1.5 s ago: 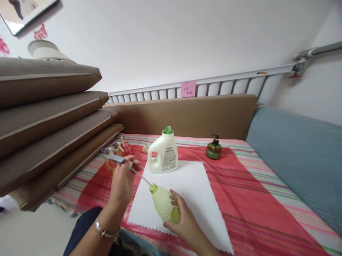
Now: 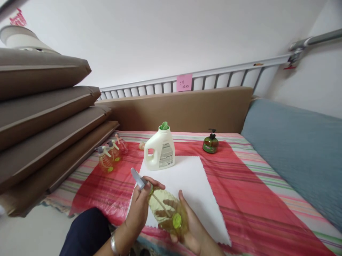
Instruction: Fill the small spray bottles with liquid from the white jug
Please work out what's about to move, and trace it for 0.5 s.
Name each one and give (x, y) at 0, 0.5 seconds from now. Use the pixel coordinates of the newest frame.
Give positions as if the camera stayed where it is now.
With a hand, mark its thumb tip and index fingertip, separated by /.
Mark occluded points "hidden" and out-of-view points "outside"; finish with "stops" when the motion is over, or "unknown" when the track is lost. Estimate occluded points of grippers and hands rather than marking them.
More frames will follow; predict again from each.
grey trigger spray head: (139, 181) (140, 189)
left hand: (150, 182)/(155, 185) (154, 189)/(157, 192)
right hand: (180, 191)/(164, 200) (175, 198)/(162, 198)

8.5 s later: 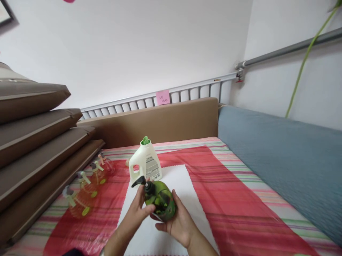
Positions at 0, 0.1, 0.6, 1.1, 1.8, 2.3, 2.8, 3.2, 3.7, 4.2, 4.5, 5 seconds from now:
dark green bottle: (161, 201) (158, 204) (156, 205) (153, 206) (157, 202) (165, 195) (170, 191) (177, 181) (202, 170) (214, 158) (217, 155) (215, 160)
black pump head with tube: (145, 184) (139, 189) (135, 186) (133, 185) (108, 184) (88, 178) (125, 168) (131, 167) (127, 176) (144, 175) (148, 168) (149, 168)
white jug with green spout: (146, 162) (146, 162) (146, 162) (146, 162) (146, 162) (146, 162) (146, 165) (147, 165) (146, 180) (159, 180) (161, 177) (163, 178)
left hand: (154, 202)/(150, 179) (147, 195)/(149, 180) (143, 191)/(142, 180) (140, 188)/(137, 178) (117, 181)/(115, 178) (100, 165)/(101, 165) (126, 161)/(131, 157) (132, 160)/(136, 157) (128, 166)/(137, 166) (145, 164)/(154, 164) (150, 162)/(157, 161) (152, 164)/(158, 160)
right hand: (171, 190)/(155, 197) (169, 192)/(153, 199) (166, 201)/(164, 189) (165, 200)/(163, 190) (165, 198)/(163, 192) (173, 192)/(168, 189) (178, 188)/(173, 186) (185, 179)/(180, 177) (214, 169)/(207, 165) (228, 157)/(226, 151) (231, 152)/(226, 148) (222, 155)/(225, 149)

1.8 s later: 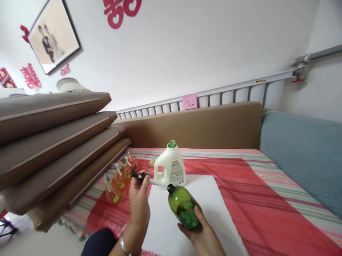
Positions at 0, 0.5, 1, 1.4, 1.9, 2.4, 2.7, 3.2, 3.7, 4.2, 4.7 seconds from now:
dark green bottle: (184, 206) (192, 201) (198, 199) (205, 190) (240, 184) (259, 173) (263, 170) (258, 175) (258, 174) (254, 173) (250, 172)
black pump head with tube: (142, 177) (127, 169) (152, 166) (157, 166) (155, 175) (171, 176) (175, 171) (176, 171) (178, 171) stops
white jug with green spout: (171, 166) (171, 166) (170, 167) (172, 168) (172, 182) (187, 184) (189, 182) (190, 182) stops
left hand: (150, 177)/(147, 173) (136, 159)/(136, 160) (153, 160)/(157, 157) (158, 160)/(161, 158) (156, 165)/(164, 167) (173, 166)/(181, 168) (177, 165)/(184, 165) (179, 167)/(185, 165) (181, 165)/(188, 166) stops
right hand: (193, 204)/(190, 198) (202, 201)/(195, 197) (208, 198)/(201, 195) (217, 190)/(209, 187) (257, 185)/(247, 180) (282, 174)/(277, 167) (286, 169)/(277, 163) (271, 171)/(274, 165) (261, 175)/(275, 160) (248, 179)/(265, 157) (245, 180)/(259, 158)

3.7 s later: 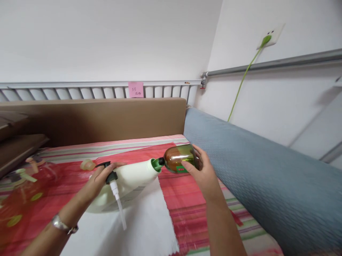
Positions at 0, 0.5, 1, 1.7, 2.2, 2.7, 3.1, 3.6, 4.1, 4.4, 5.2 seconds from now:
dark green bottle: (182, 159) (179, 160) (177, 161) (174, 167) (180, 164) (167, 169) (153, 175) (132, 193) (124, 201) (116, 207) (110, 220)
black pump head with tube: (111, 175) (113, 176) (113, 177) (119, 186) (85, 181) (81, 162) (75, 164) (40, 186) (87, 194) (78, 194) (65, 202)
white jug with green spout: (127, 182) (129, 182) (129, 183) (137, 186) (114, 185) (109, 164) stops
left hand: (115, 166)/(125, 164) (118, 166)/(127, 164) (117, 166)/(126, 164) (124, 172)/(133, 169) (90, 168)/(97, 168) (82, 155)/(89, 155) (74, 157)/(85, 155) (32, 171)/(52, 170) (90, 179)/(107, 185) (83, 177)/(95, 188) (76, 185)/(87, 198)
right hand: (183, 160)/(191, 145) (175, 168)/(187, 145) (173, 169)/(183, 146) (170, 178)/(171, 156) (188, 158)/(183, 156) (175, 162)/(170, 161) (160, 167)/(154, 167) (142, 185)/(136, 185) (137, 193)/(127, 189) (122, 220)/(126, 189) (131, 200)/(99, 236)

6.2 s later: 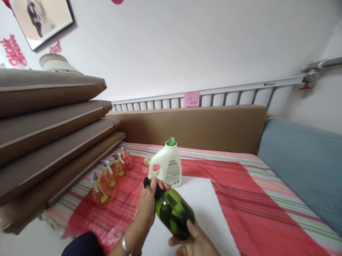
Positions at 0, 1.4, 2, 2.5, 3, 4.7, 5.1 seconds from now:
dark green bottle: (175, 213) (138, 178) (136, 176) (136, 176) (136, 176) (136, 173) (141, 179)
black pump head with tube: (153, 187) (135, 164) (133, 164) (133, 164) (133, 164) (131, 165) (136, 169)
left hand: (157, 177)/(163, 189) (140, 167)/(136, 164) (132, 210)/(132, 201) (129, 208)/(129, 229) (136, 168)/(136, 187) (129, 172)/(128, 164) (133, 174)/(136, 168)
right hand: (189, 211)/(169, 216) (178, 212)/(172, 217) unknown

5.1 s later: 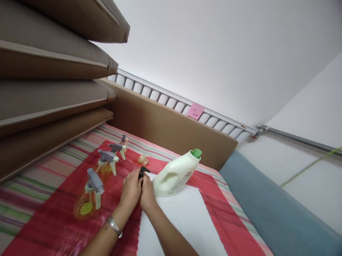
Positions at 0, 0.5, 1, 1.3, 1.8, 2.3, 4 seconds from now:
dark green bottle: (141, 182) (160, 210) (163, 216) (162, 215) (163, 213) (164, 216) (164, 216)
black pump head with tube: (143, 171) (165, 187) (166, 194) (144, 178) (158, 194) (160, 206) (159, 204)
white jug with green spout: (176, 175) (176, 175) (176, 175) (176, 175) (176, 175) (176, 175) outside
left hand: (140, 177)/(143, 170) (162, 195)/(167, 186) (171, 204)/(173, 191) (154, 179)/(150, 176) (165, 198)/(165, 190) (169, 198)/(168, 190) (170, 198)/(170, 191)
right hand: (140, 179)/(139, 171) (155, 216)/(165, 188) (158, 226)/(167, 196) (159, 226)/(170, 198) (161, 221)/(174, 200) (183, 195)/(180, 188) (254, 249)/(252, 251)

